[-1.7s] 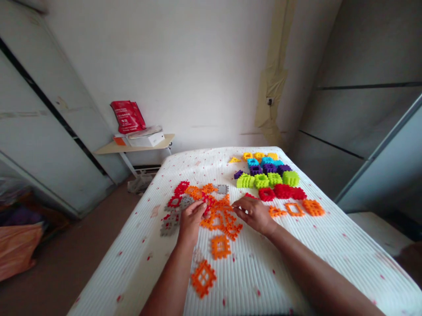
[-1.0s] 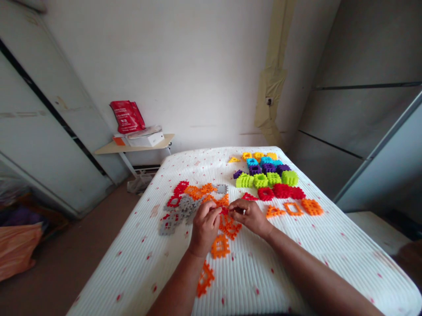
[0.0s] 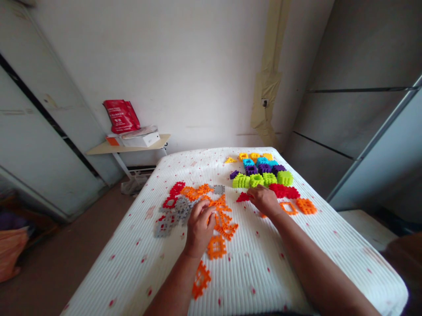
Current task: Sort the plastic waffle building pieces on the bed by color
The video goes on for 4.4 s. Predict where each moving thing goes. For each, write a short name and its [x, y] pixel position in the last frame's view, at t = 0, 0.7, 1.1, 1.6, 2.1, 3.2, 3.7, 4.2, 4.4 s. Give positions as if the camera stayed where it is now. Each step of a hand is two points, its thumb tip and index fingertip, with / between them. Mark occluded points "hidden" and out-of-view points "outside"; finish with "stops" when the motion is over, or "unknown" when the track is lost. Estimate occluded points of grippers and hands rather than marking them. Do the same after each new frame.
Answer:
red square waffle frame: [169, 203] [169, 203] [169, 203] [169, 204] [168, 201] [220, 216] [223, 225] [223, 215] [221, 211]
left hand: [211, 213]/[216, 209] [211, 213]/[216, 210] [210, 213]/[217, 211] [167, 210]/[170, 205] [167, 207]/[169, 206] [209, 215]/[215, 214] [214, 219]/[220, 220] [225, 222]/[219, 230] [221, 217]/[218, 225]
right hand: [250, 195]/[252, 198] [251, 197]/[251, 199] [252, 196]/[251, 199] [246, 195]/[248, 200] [243, 197]/[244, 203] [229, 212]/[227, 214] [226, 222]/[222, 216] [232, 214]/[224, 208] [227, 215]/[224, 207]

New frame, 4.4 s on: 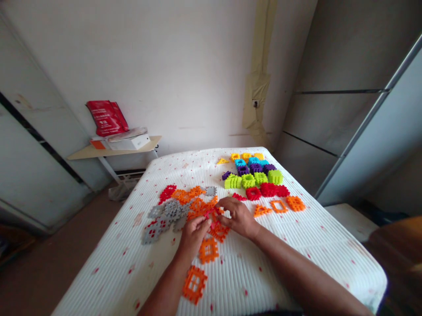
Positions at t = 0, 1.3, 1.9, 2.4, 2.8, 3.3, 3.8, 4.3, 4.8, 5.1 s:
red square waffle frame: [212, 213] [256, 191] [254, 192] stops
red square waffle frame: [152, 227] [152, 227] [152, 227] [152, 227] [153, 225] [153, 223] [151, 223] [156, 216] [165, 211] [191, 214]
left hand: [212, 220]/[210, 228] [211, 221]/[209, 228] [212, 221]/[211, 226] [212, 224]/[212, 226] [161, 214]/[163, 214] [160, 226]/[157, 221] [159, 225]/[157, 219] [153, 218]/[150, 216] [158, 215]/[154, 216] [185, 218]/[183, 220]
right hand: [219, 217]/[215, 209] [259, 196]/[254, 188] [260, 195]/[253, 191] [260, 194]/[253, 190] [255, 191]/[255, 186] [252, 190]/[252, 189] [252, 191]/[250, 192] [249, 192]/[249, 194] [232, 205]/[230, 202] [216, 222]/[211, 207]

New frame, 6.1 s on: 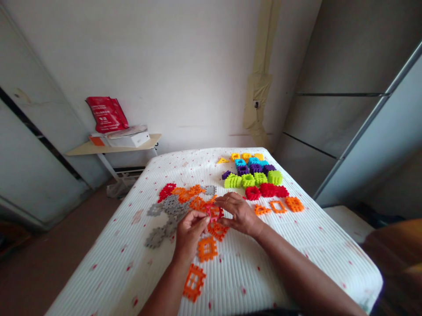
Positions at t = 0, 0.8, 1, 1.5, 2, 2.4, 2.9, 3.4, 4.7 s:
red square waffle frame: [212, 213] [254, 191] stops
red square waffle frame: [168, 190] [168, 190] [168, 190] [168, 190] [168, 190] [168, 190] [168, 190] [168, 189] [175, 197]
left hand: [207, 218]/[204, 219] [202, 218]/[200, 219] [202, 217]/[200, 218] [203, 217]/[201, 218] [203, 217]/[201, 219] [197, 215]/[195, 216] [157, 207]/[163, 203] [165, 196]/[163, 191] [177, 206]/[178, 193]
right hand: [219, 219]/[214, 205] [255, 195]/[253, 188] [255, 194]/[253, 189] [258, 193]/[252, 193] [261, 194]/[253, 196] [257, 193]/[253, 193] [255, 189]/[252, 188] [254, 189]/[251, 189] [248, 192]/[248, 196]

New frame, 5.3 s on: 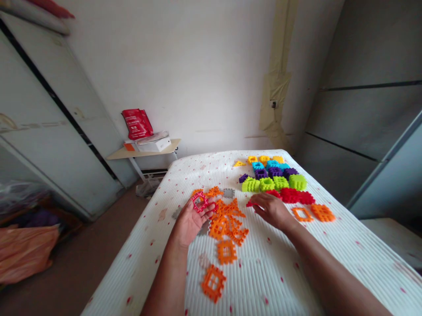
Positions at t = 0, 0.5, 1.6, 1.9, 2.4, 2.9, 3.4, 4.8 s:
red square waffle frame: [200, 203] [208, 205] [229, 217] [231, 215] [243, 206] [277, 195] [275, 195] [272, 196]
left hand: [194, 201]/[202, 197] [212, 212]/[208, 209] [228, 225]/[226, 213] [225, 219]/[221, 210] [223, 217]/[218, 209] [222, 215]/[219, 213] stops
right hand: [254, 205]/[251, 206] [249, 207]/[245, 208] [238, 224]/[231, 211] [237, 227]/[229, 214] [247, 213]/[241, 200] [277, 198]/[273, 193] [280, 198]/[271, 194] [281, 199]/[271, 191]

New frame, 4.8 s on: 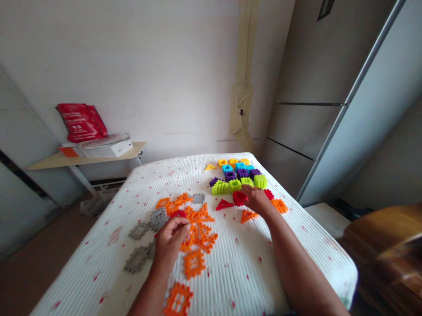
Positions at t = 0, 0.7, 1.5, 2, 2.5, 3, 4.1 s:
red solid waffle square: [179, 214] [179, 214] [179, 214] [179, 214] [176, 218] [187, 216] [199, 224]
left hand: [189, 225]/[187, 224] [189, 225]/[187, 225] [148, 221]/[147, 218] [168, 224]/[167, 221] [175, 225]/[173, 216] [183, 225]/[183, 215] [193, 227]/[193, 228]
right hand: [247, 200]/[238, 193] [248, 201]/[238, 193] [243, 198]/[238, 190] [236, 196]/[233, 187] [229, 201]/[226, 194] [217, 215]/[212, 206] [203, 233]/[197, 219]

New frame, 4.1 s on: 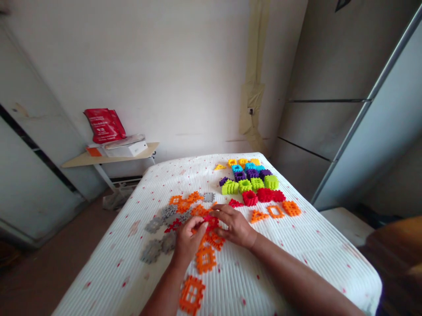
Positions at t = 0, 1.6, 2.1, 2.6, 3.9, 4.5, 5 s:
red solid waffle square: [210, 221] hidden hidden hidden [276, 196] stops
left hand: [205, 224]/[204, 224] [202, 224]/[201, 226] [202, 224]/[202, 225] [196, 221]/[197, 221] [165, 220]/[172, 213] [176, 227]/[176, 223] [174, 218]/[174, 213]

